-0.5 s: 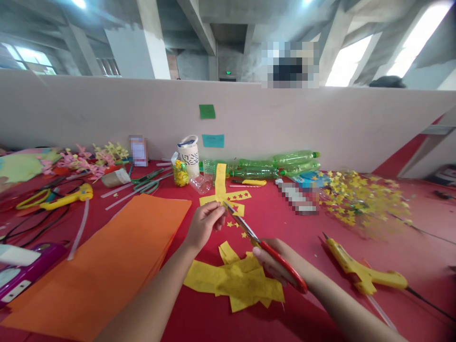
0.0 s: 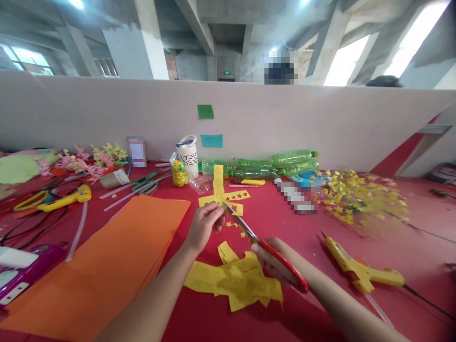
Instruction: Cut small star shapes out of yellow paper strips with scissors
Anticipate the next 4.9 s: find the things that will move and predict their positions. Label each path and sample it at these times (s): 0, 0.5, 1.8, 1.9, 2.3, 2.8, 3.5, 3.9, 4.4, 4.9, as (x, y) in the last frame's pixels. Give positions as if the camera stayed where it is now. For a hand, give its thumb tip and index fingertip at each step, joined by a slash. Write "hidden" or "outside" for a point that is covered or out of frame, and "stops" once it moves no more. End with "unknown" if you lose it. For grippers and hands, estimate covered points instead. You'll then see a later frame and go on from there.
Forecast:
yellow paper strip: (219, 190) (220, 191) (240, 209) (240, 209) (240, 209) (239, 213) (239, 211) (235, 197) stops

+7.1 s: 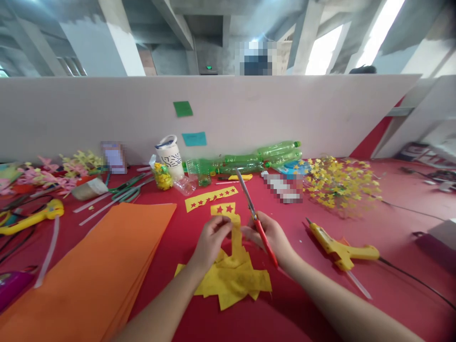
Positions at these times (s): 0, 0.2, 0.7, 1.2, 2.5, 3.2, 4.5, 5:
red-handled scissors: (256, 219) (250, 224) (248, 236) (247, 236) stops
yellow paper strip: (235, 226) (215, 214) (213, 216) (212, 219) (209, 219) (209, 218) (214, 216) (211, 215)
left hand: (232, 221)/(232, 225) (213, 210)/(213, 214) (209, 211)/(209, 218) (210, 210)/(210, 218) (207, 210)/(205, 219) (207, 210)/(205, 219) stops
right hand: (241, 229)/(253, 231) (240, 236)/(255, 238) (241, 248)/(254, 254) (238, 244)/(255, 255) (238, 245)/(256, 256) (238, 245)/(260, 256) (236, 244)/(251, 259) (236, 244)/(256, 259)

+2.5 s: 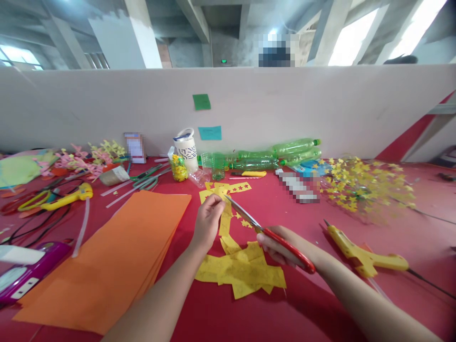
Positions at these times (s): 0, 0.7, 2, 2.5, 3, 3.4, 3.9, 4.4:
red-handled scissors: (263, 231) (263, 231) (261, 231) (261, 231) (261, 230) (261, 231) (263, 231) (266, 220)
yellow paper strip: (226, 211) (226, 210) (231, 209) (228, 207) (221, 202) (224, 196) (225, 195) (230, 188)
left hand: (225, 202)/(222, 211) (225, 202)/(222, 211) (228, 202)/(224, 210) (224, 202)/(222, 208) (222, 198)/(222, 202) (225, 200)/(225, 204) (226, 201)/(224, 204) (236, 206)/(238, 212)
right hand: (255, 239)/(272, 251) (255, 239)/(277, 252) (253, 238)/(267, 254) (253, 238)/(272, 254) (252, 240)/(272, 253) (252, 241)/(273, 254) (255, 239)/(274, 254) (260, 223)/(267, 244)

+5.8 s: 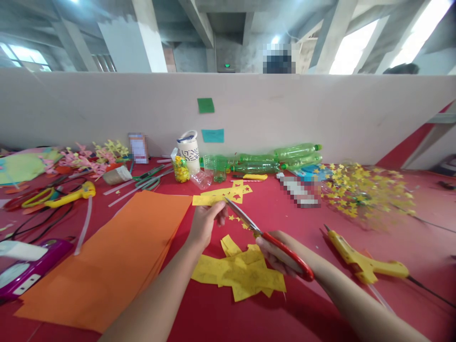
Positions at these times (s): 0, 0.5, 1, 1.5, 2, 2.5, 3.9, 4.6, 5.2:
left hand: (225, 202)/(227, 212) (224, 202)/(227, 212) (223, 201)/(227, 213) (229, 203)/(230, 214) (225, 202)/(230, 214) (227, 203)/(232, 216) (218, 197)/(220, 203) (221, 199)/(220, 208) (222, 199)/(220, 208)
right hand: (255, 243)/(272, 260) (255, 242)/(277, 262) (255, 242)/(271, 256) (250, 243)/(264, 258) (251, 245)/(264, 258) (248, 238)/(260, 259) (251, 245)/(267, 258) (254, 246)/(272, 259) (254, 245)/(272, 258)

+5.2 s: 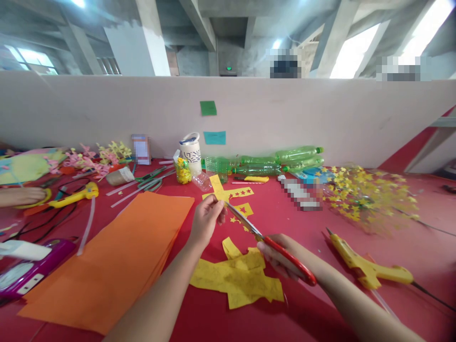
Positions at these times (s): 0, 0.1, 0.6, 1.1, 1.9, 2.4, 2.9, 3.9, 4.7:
left hand: (224, 201)/(222, 210) (224, 201)/(222, 210) (224, 201)/(223, 210) (224, 201)/(223, 210) (227, 204)/(231, 212) (228, 205)/(231, 212) (227, 204)/(227, 210) (223, 199)/(222, 203) (224, 202)/(224, 210)

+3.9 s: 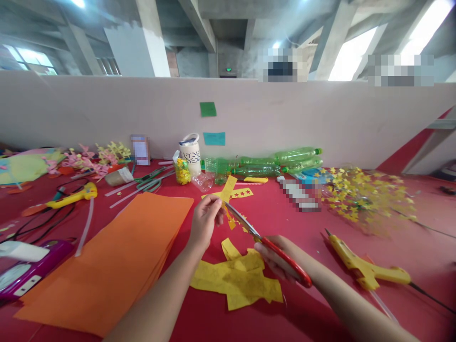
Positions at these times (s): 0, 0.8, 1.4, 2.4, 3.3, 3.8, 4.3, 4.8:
left hand: (222, 200)/(222, 204) (223, 203)/(224, 211) (223, 202)/(224, 211) (222, 203)/(221, 209) (227, 206)/(225, 215) (227, 206)/(224, 215) (223, 205)/(223, 208) (225, 203)/(225, 208)

